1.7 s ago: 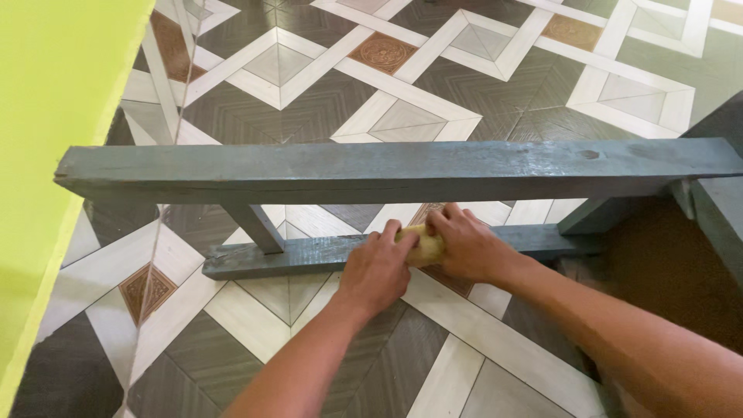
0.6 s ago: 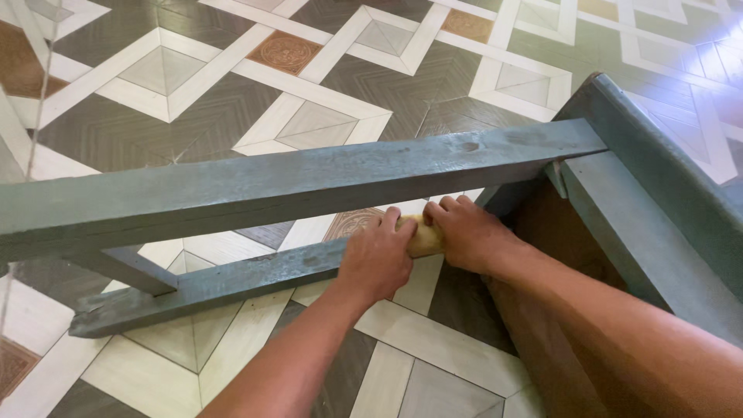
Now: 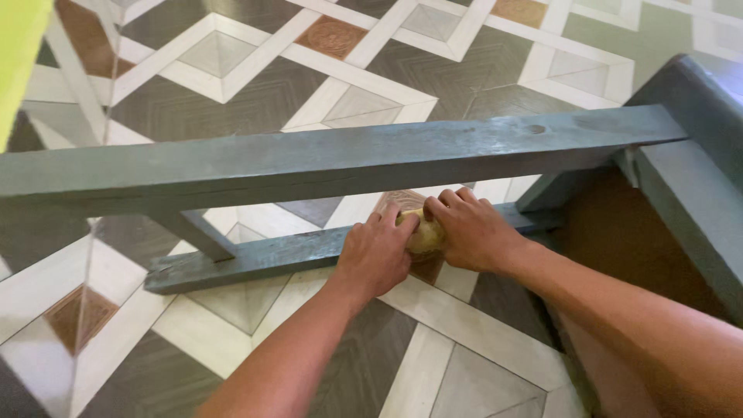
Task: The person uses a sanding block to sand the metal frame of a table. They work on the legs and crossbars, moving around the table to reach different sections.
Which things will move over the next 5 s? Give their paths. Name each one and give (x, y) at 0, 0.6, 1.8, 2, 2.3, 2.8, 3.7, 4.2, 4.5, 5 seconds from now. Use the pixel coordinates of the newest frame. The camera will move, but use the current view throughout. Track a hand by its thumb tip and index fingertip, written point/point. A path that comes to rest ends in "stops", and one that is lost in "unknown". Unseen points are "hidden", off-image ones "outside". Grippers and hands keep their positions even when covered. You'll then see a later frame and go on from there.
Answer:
yellow sponge block: (423, 232) (266, 269) (138, 314) (131, 315) (135, 316) (148, 314) (259, 271) (359, 243) (439, 232) (443, 236)
left hand: (402, 251)/(409, 223) (239, 301)/(250, 268) (122, 342)/(129, 321) (112, 336)/(119, 316) (107, 358)/(118, 320) (123, 347)/(124, 306) (247, 298)/(242, 269) (348, 260)/(348, 231) (427, 249)/(429, 229) (428, 255)/(429, 233)
right hand: (448, 242)/(432, 215) (299, 276)/(272, 253) (186, 330)/(138, 313) (182, 333)/(126, 316) (182, 326)/(149, 307) (202, 328)/(175, 317) (272, 294)/(271, 262) (370, 258)/(371, 234) (456, 245)/(456, 223) (459, 251)/(452, 221)

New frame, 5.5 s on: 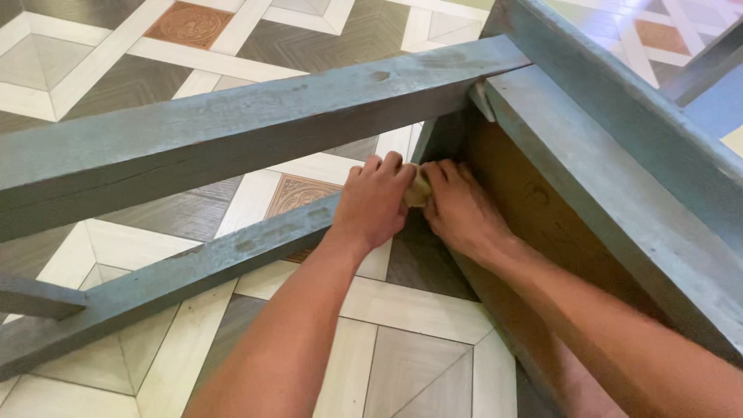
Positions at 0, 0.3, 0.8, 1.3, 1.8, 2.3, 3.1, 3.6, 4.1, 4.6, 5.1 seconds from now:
yellow sponge block: (418, 189) (444, 197) (449, 220) (443, 183) (403, 185) (391, 176) (451, 130) (444, 161) (450, 129) (429, 167) (444, 129)
left hand: (398, 208)/(410, 176) (424, 212)/(442, 181) (433, 228)/(449, 200) (419, 197)/(438, 172) (384, 200)/(385, 180) (371, 198)/(372, 174) (413, 160)/(429, 146) (402, 182)/(422, 165) (413, 154)/(426, 142) (390, 182)/(415, 153) (424, 153)/(430, 106)
right hand: (432, 200)/(423, 171) (459, 213)/(452, 180) (461, 226)/(462, 200) (458, 200)/(455, 171) (433, 207)/(408, 174) (419, 195)/(405, 164) (456, 156)/(476, 112) (455, 178)/(456, 143) (457, 148)/(469, 113) (437, 182)/(442, 149) (458, 142)/(478, 113)

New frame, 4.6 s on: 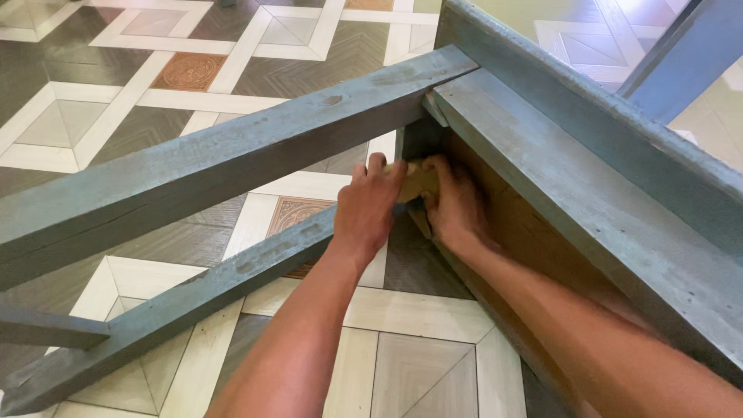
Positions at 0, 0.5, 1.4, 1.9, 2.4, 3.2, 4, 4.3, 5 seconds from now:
yellow sponge block: (416, 181) (424, 143) (411, 193) (461, 71) (493, 60) (342, 63) (422, 60) (294, 74) (429, 66)
left hand: (379, 200)/(399, 170) (408, 169)/(405, 124) (396, 215)/(388, 188) (430, 102)/(430, 43) (460, 81)/(469, 32) (327, 75)/(315, 40) (399, 82)/(402, 47) (275, 101)/(274, 62) (408, 85)/(414, 50)
right hand: (427, 194)/(427, 162) (442, 153)/(456, 123) (420, 210)/(425, 174) (496, 94)/(493, 31) (524, 90)/(520, 37) (369, 60)/(363, 51) (459, 58)/(434, 35) (330, 74)/(302, 43) (472, 62)/(448, 46)

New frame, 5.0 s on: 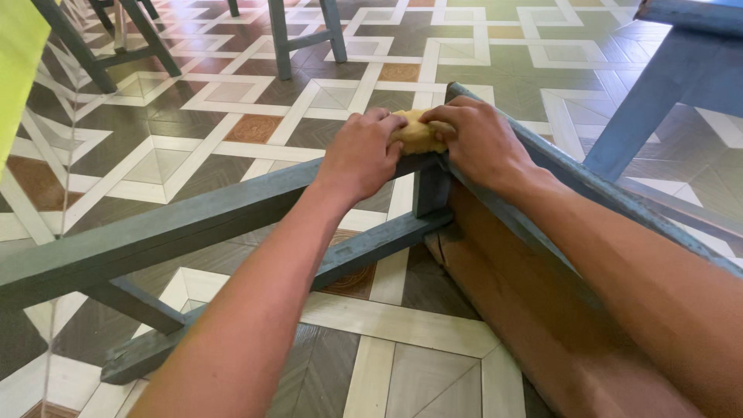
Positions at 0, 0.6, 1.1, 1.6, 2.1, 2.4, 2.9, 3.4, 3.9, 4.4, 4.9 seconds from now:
yellow sponge block: (414, 132) (327, 141) (294, 157) (439, 133) (492, 153) (558, 216) (534, 197) (451, 130) (491, 172) (541, 200) (457, 140)
left hand: (400, 145)/(404, 122) (317, 164)/(312, 138) (279, 180)/(276, 154) (423, 145)/(427, 126) (466, 170)/(474, 148) (528, 236)/(543, 206) (504, 208)/(509, 181) (432, 131)/(443, 110) (471, 182)/(476, 155) (512, 208)/(522, 182) (436, 144)/(442, 125)
right hand: (444, 129)/(427, 119) (353, 142)/(337, 131) (321, 161)/(298, 149) (476, 133)/(451, 118) (517, 158)/(498, 144) (589, 229)/(571, 199) (551, 216)/(522, 168) (481, 135)/(454, 110) (516, 176)/(486, 149) (568, 220)/(536, 179) (478, 146)/(455, 120)

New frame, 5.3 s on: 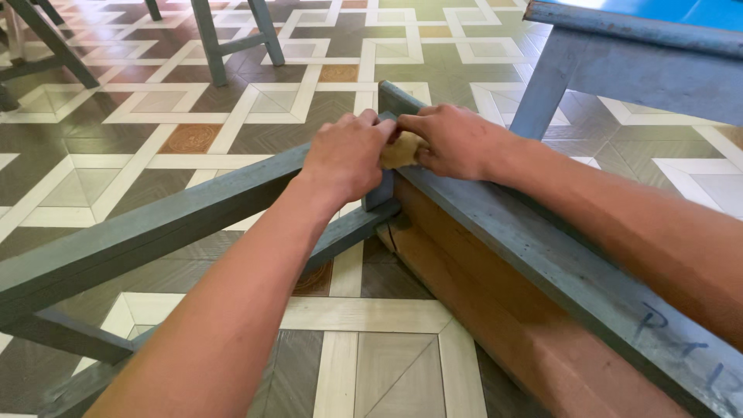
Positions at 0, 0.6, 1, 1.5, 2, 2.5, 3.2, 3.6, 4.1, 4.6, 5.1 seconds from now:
yellow sponge block: (402, 149) (422, 146) (420, 155) (433, 159) (446, 176) (542, 215) (578, 230) (706, 332) outside (706, 347) outside
left hand: (370, 160)/(387, 138) (395, 154)/(404, 131) (398, 158)/(404, 139) (410, 163)/(418, 143) (426, 187)/(443, 164) (510, 215)/(535, 197) (549, 232)/(571, 216) (663, 335)/(685, 305) (721, 381)/outside (644, 352)/(674, 315) outside
right hand: (422, 156)/(401, 130) (439, 163)/(423, 126) (438, 171)/(424, 137) (449, 180)/(436, 141) (474, 200)/(459, 172) (562, 242)/(553, 206) (618, 258)/(600, 222) outside/(741, 331) outside outside outside

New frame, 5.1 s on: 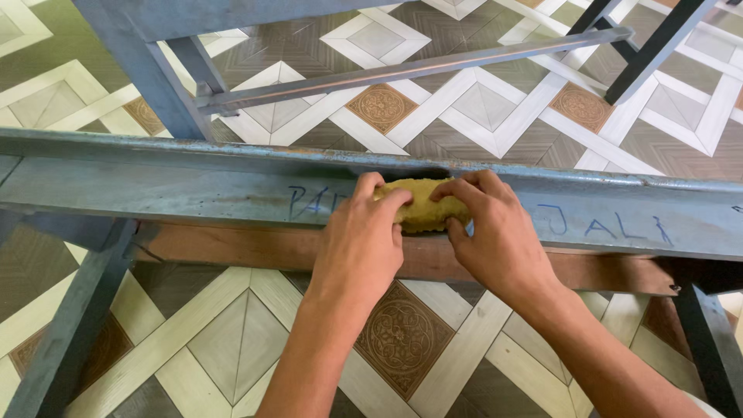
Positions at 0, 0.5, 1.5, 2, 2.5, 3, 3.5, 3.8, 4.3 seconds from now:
yellow sponge block: (423, 204) (313, 210) (463, 201) (451, 202) (577, 208) (474, 201) (484, 201) (560, 210) (454, 205)
left hand: (397, 225)/(405, 194) (278, 233)/(285, 200) (444, 220)/(435, 184) (424, 219)/(420, 181) (555, 236)/(550, 198) (446, 223)/(441, 185) (454, 219)/(454, 187) (533, 232)/(537, 195) (428, 228)/(426, 190)
right hand: (454, 223)/(439, 194) (351, 246)/(323, 206) (486, 226)/(491, 189) (488, 233)/(479, 194) (615, 230)/(608, 195) (502, 228)/(499, 190) (513, 225)/(513, 191) (593, 231)/(592, 198) (491, 228)/(487, 192)

